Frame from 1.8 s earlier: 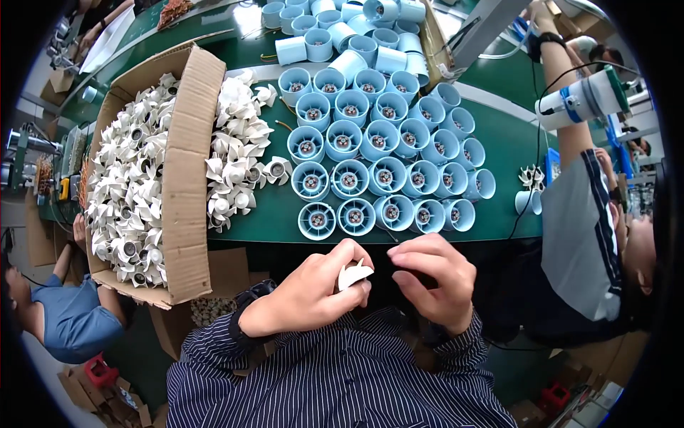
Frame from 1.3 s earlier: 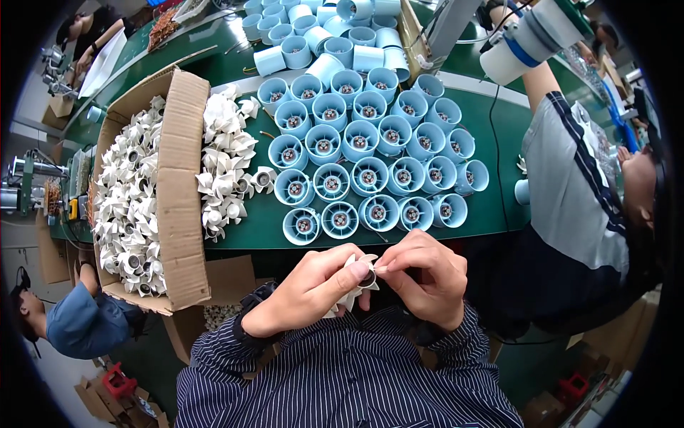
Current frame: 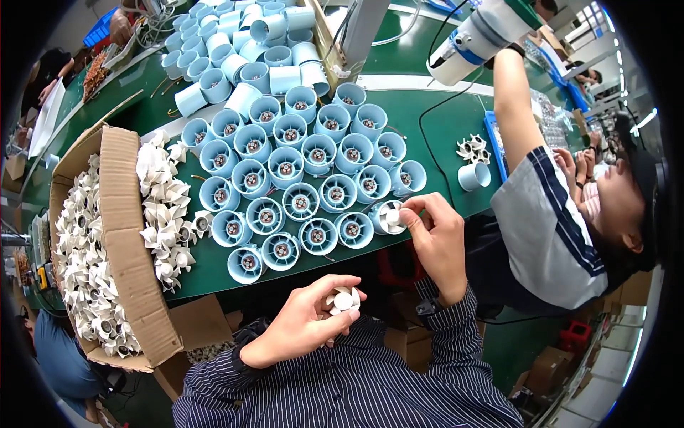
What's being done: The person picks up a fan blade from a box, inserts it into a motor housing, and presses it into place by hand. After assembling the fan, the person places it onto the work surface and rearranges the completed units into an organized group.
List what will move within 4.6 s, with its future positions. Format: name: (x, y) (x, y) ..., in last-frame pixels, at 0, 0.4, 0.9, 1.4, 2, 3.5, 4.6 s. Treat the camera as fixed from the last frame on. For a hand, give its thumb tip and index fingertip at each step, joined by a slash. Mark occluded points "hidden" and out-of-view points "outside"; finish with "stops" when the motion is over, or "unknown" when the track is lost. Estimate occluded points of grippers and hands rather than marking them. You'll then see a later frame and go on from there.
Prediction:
handful of white fan blades: (342, 303) (352, 300) (346, 283) (302, 304) hidden hidden hidden
white fan blade: hidden hidden hidden (347, 285) (406, 239) (378, 120) (375, 135)
white fan blade: hidden hidden hidden hidden (297, 316) (307, 329) (355, 89)
left hand: (355, 314)/(359, 282) (363, 312)/(364, 273) (360, 298)/(358, 253) (339, 304)/(325, 238) (308, 320)/(319, 292) (321, 337)/(331, 309) (301, 345)/(306, 315)
right hand: (404, 211)/(411, 209) (399, 217)/(406, 212) (387, 239)/(393, 230) (357, 276)/(359, 271) (408, 245)/(391, 240) (382, 116)/(389, 121) (369, 85)/(374, 84)

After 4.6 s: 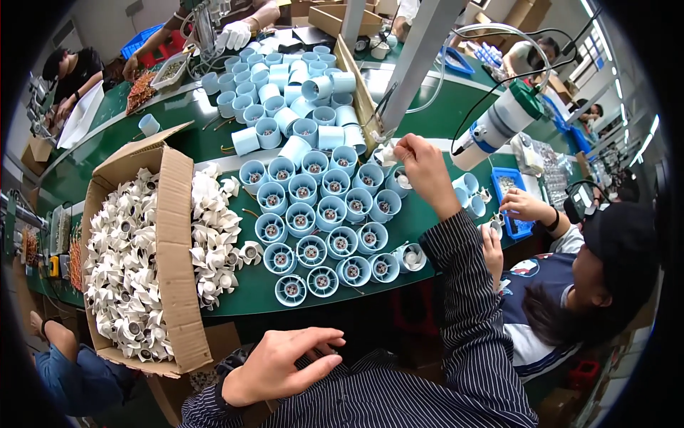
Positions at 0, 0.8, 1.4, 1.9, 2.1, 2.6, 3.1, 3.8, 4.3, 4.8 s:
white fan blade: (387, 153) (386, 159) (426, 163) stops
left hand: (335, 359)/(341, 334) (228, 338)/(226, 315) (131, 259)/(115, 231) (131, 283)/(112, 248) (111, 281)/(88, 250) (120, 252)/(103, 219) (129, 277)/(112, 242) (123, 267)/(115, 238) (123, 267)/(115, 241) (118, 259)/(115, 242)
right hand: (397, 149)/(400, 148) (393, 157)/(391, 152) (436, 169)/(436, 165) (417, 196)/(406, 178) (389, 249)/(371, 229) (343, 333)/(329, 323) (341, 337)/(331, 330) (334, 343)/(327, 336) stops

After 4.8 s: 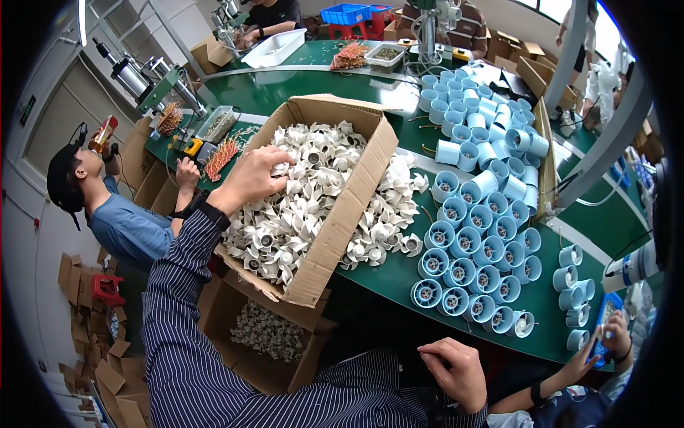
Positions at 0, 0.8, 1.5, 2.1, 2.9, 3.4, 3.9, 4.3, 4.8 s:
handful of white fan blades: (280, 169) (331, 204) (425, 325) (386, 315) (416, 315) (426, 321) (411, 316) (419, 310) (419, 303)
white fan blade: hidden hidden (468, 324) (510, 316) (502, 319) stops
white fan blade: hidden hidden hidden hidden hidden hidden (517, 308) (519, 288) (507, 290)
left hand: (283, 178)/(289, 163) (355, 224)/(351, 204) (478, 319)/(467, 323) (433, 294)/(427, 311) (465, 294)/(455, 311) (469, 283)/(457, 308) (461, 289)/(447, 316) (470, 283)/(455, 308) (472, 276)/(454, 301)
right hand: (426, 358)/(424, 349) (425, 352)/(425, 339) (464, 333)/(479, 327) (522, 315)/(523, 320) (490, 326)/(499, 315) (450, 318)/(457, 304) (519, 315)/(511, 308) (531, 286)/(533, 290) (509, 290)/(514, 288)

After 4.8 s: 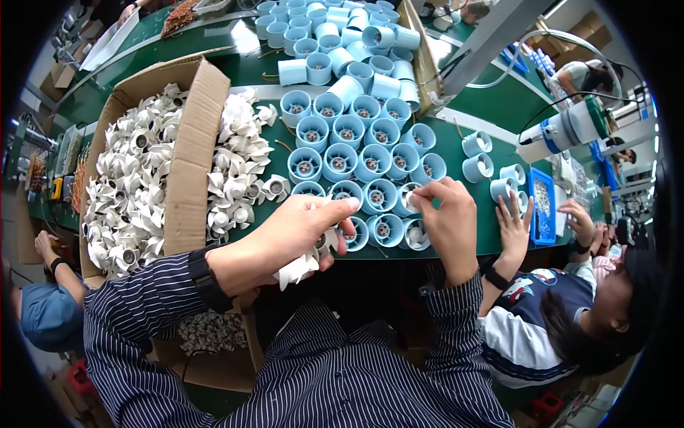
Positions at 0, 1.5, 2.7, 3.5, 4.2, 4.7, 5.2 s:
handful of white fan blades: (308, 255) (331, 254) (316, 257) (323, 255) (299, 272) hidden hidden
white fan blade: hidden hidden (371, 195) (414, 139) (421, 138) stops
white fan blade: hidden hidden hidden hidden (338, 227) (406, 159) (400, 161)
white fan blade: hidden hidden hidden hidden hidden (331, 263) (329, 246)
left hand: (359, 202)/(349, 236) (356, 227)/(359, 249) (335, 213)/(344, 245) (341, 261)/(347, 242) (349, 229)/(358, 230) (343, 257)/(351, 258) (341, 272)/(353, 240)
right hand: (414, 199)/(420, 195) (447, 165)/(450, 166) (389, 194)/(395, 188) (419, 138)/(424, 134) (357, 232)/(359, 217) (420, 152)/(424, 152) (403, 161)/(406, 155)

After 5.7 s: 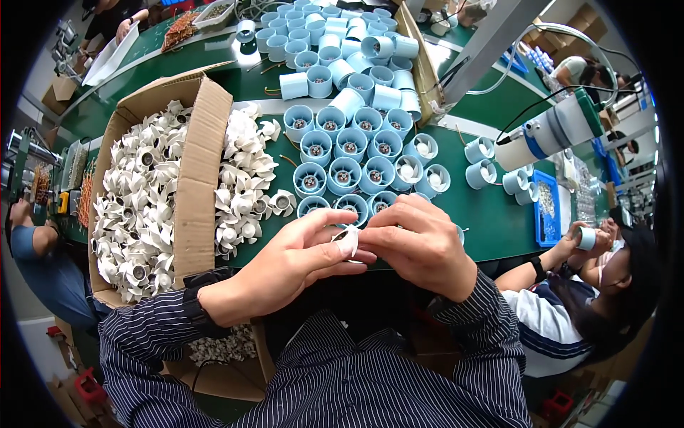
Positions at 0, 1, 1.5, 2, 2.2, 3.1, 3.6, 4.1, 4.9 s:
white fan blade: (346, 241) (390, 206) (384, 208) stops
handful of white fan blades: hidden hidden hidden hidden hidden (229, 202) (323, 223) (310, 243) (310, 249)
white fan blade: hidden hidden hidden hidden hidden hidden (327, 279) (396, 241) (391, 243)
left hand: (351, 239)/(359, 219) (261, 309)/(244, 310) (115, 231)/(101, 207) (121, 247)/(98, 216) (127, 237)/(112, 208) (246, 196)/(253, 165) (350, 235)/(353, 217) (335, 241)/(348, 219) (340, 240)/(343, 233)
right hand: (368, 248)/(366, 235) (401, 202)/(406, 199) (411, 226)/(410, 217) (399, 253)/(397, 248) (393, 258)/(393, 253) (355, 279)/(352, 260) (352, 281)/(340, 275) (412, 233)/(416, 230) (386, 253)/(391, 239)

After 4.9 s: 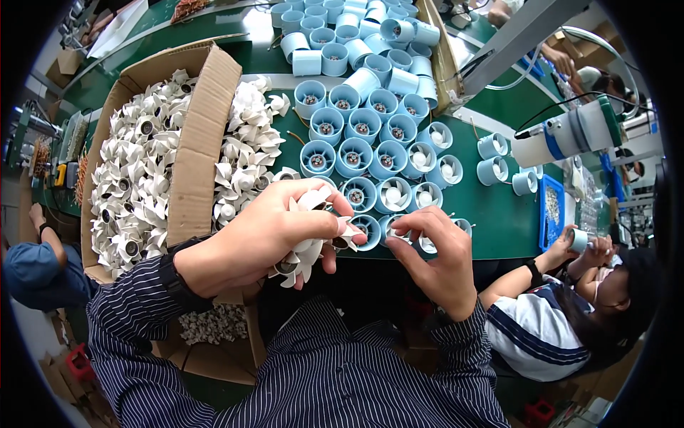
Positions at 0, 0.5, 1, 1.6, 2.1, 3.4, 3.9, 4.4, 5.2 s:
handful of white fan blades: (313, 232) (311, 249) (297, 240) (303, 259) (295, 273) (299, 250) (294, 255) (295, 246) (275, 236)
white fan blade: hidden (357, 249) (367, 233) (362, 236) hidden (362, 234) stops
white fan blade: hidden hidden hidden hidden (329, 234) (353, 195) (358, 195) (358, 195) hidden
white fan blade: hidden hidden hidden hidden hidden hidden hidden (384, 180) (323, 192)
left hand: (347, 224)/(350, 217) (352, 248)/(356, 238) (331, 227)/(340, 211) (340, 225)/(353, 221) (334, 254)/(359, 241) (326, 259)/(335, 234) (323, 206)/(333, 227) (307, 265)/(330, 233) (289, 241)/(313, 212)
right hand: (392, 242)/(399, 228) (384, 249)/(375, 235) (389, 226)/(392, 220) (368, 232)/(375, 229) (363, 243)/(354, 235) (359, 194)/(366, 191) (320, 250)/(321, 228) (387, 183)/(376, 184) (331, 189)/(334, 190)

